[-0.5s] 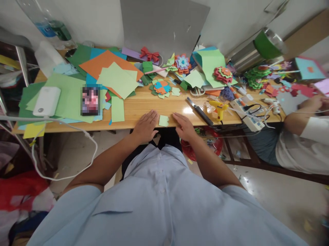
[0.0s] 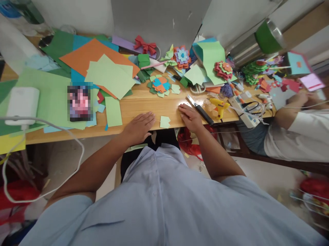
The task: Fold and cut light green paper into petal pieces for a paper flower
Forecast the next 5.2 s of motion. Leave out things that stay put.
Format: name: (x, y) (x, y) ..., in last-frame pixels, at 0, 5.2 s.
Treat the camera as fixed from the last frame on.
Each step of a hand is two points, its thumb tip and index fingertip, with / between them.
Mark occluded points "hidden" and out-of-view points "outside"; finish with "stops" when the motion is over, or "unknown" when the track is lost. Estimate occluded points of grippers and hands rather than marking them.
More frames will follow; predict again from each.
left hand: (150, 132)/(156, 121) (120, 164)/(119, 161)
right hand: (181, 115)/(177, 109) (179, 121)/(174, 114)

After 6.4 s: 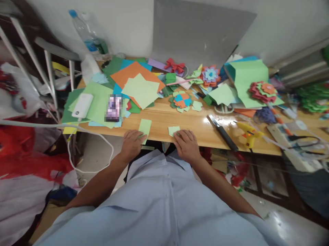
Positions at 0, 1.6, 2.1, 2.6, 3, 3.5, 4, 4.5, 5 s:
light green paper strip: (144, 130) (173, 132) hidden hidden hidden hidden hidden hidden hidden
left hand: (142, 140)/(147, 137) (163, 124)/(169, 121) (210, 137)/(214, 128) (209, 140)/(204, 139) (208, 140)/(200, 139) (207, 141)/(199, 143) stops
right hand: (176, 143)/(172, 134) (187, 141)/(181, 132) (158, 125)/(161, 113) (164, 128)/(161, 116) (160, 132)/(160, 117) (160, 132)/(160, 116) (160, 134)/(160, 118) (160, 133)/(159, 118) (161, 130)/(160, 115)

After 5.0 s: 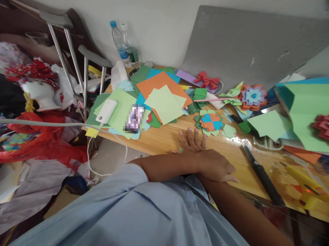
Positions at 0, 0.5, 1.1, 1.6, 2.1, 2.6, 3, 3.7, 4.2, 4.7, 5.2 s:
light green paper strip: hidden hidden hidden (192, 153) (195, 155) (196, 159) (194, 161) (165, 134) (160, 134) stops
stack of small light green paper squares: hidden hidden hidden hidden hidden hidden (194, 155) (194, 158) (193, 166) (201, 160) (199, 152)
left hand: (239, 183)/(224, 177) (240, 183)/(225, 176) (202, 169)/(200, 166) (201, 177)/(204, 155) (198, 173)/(204, 155) (183, 166)/(188, 154) (182, 165)/(187, 157) (161, 146)/(162, 136) (177, 158)/(181, 150) (205, 161)/(203, 146) (200, 154)/(200, 142)
right hand: (179, 149)/(181, 132) (177, 148)/(180, 132) (184, 146)/(187, 131) (217, 142)/(206, 132) (227, 144)/(213, 132) (232, 173)/(229, 163) (229, 171)/(225, 162) (197, 176)/(200, 158) (199, 174)/(192, 168) (206, 167)/(208, 154) (214, 156)/(219, 145)

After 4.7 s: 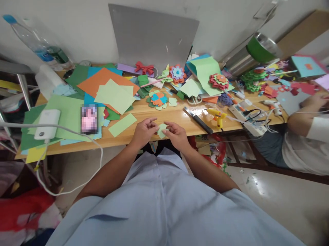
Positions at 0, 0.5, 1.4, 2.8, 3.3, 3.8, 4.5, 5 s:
stack of small light green paper squares: (162, 131) (160, 126) (157, 126) (162, 120) (163, 120) (166, 129) (162, 126) (145, 108)
small light green paper petal piece: (173, 102) (173, 102) (170, 111) hidden hidden hidden hidden hidden
left hand: (160, 126)/(158, 118) (157, 125)/(156, 117) (154, 124)/(152, 116) (163, 125)/(162, 115) (164, 124)/(164, 114) (166, 134)/(168, 122) (158, 128)/(163, 125) (138, 112)/(145, 107)
right hand: (163, 130)/(163, 123) (167, 122)/(169, 114) (167, 124)/(168, 114) (172, 124)/(169, 119) (171, 124)/(169, 116) (178, 123)/(178, 117) (177, 125)/(178, 120) (176, 127)/(176, 121)

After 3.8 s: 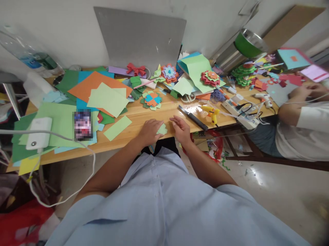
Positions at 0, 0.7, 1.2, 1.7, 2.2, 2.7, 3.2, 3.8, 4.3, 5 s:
light green paper strip: (117, 128) (117, 128) (117, 128) (117, 128) (117, 128) (117, 128) (117, 128) (117, 128) (115, 129) (108, 131)
stack of small light green paper squares: (162, 130) (158, 126) (140, 109) (135, 108) stops
light green rectangular paper sheet: (109, 100) (109, 100) (109, 100) (109, 100) (109, 100) (107, 101) (110, 105) (141, 127) (157, 130) (148, 133)
left hand: (162, 134)/(163, 122) (154, 129)/(159, 126) (133, 115)/(140, 109) (144, 122)/(145, 115) (136, 114)/(135, 105) (124, 109)/(120, 105) (120, 109)/(121, 110) (153, 139)/(153, 133) (134, 138)/(126, 130) (157, 153)/(157, 138)
right hand: (173, 123)/(173, 117) (172, 125)/(173, 119) (172, 126)/(171, 121) (171, 127)/(170, 122) (170, 128)/(170, 122) (170, 128)/(170, 123) (170, 129)/(170, 123) (160, 140)/(154, 133) (176, 136)/(170, 136) (168, 133)/(163, 134)

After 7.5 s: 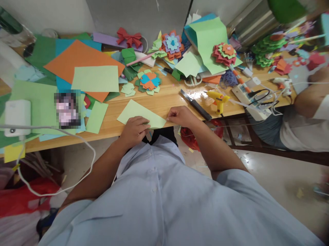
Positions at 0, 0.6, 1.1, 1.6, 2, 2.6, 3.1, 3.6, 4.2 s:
left hand: (149, 129)/(151, 128) (146, 119)/(143, 123) (145, 118)/(142, 120) (145, 117)/(144, 111) (147, 119)/(148, 115) (149, 123)/(148, 115) (149, 122)/(147, 115) (149, 121)/(147, 114) (151, 125)/(158, 118)

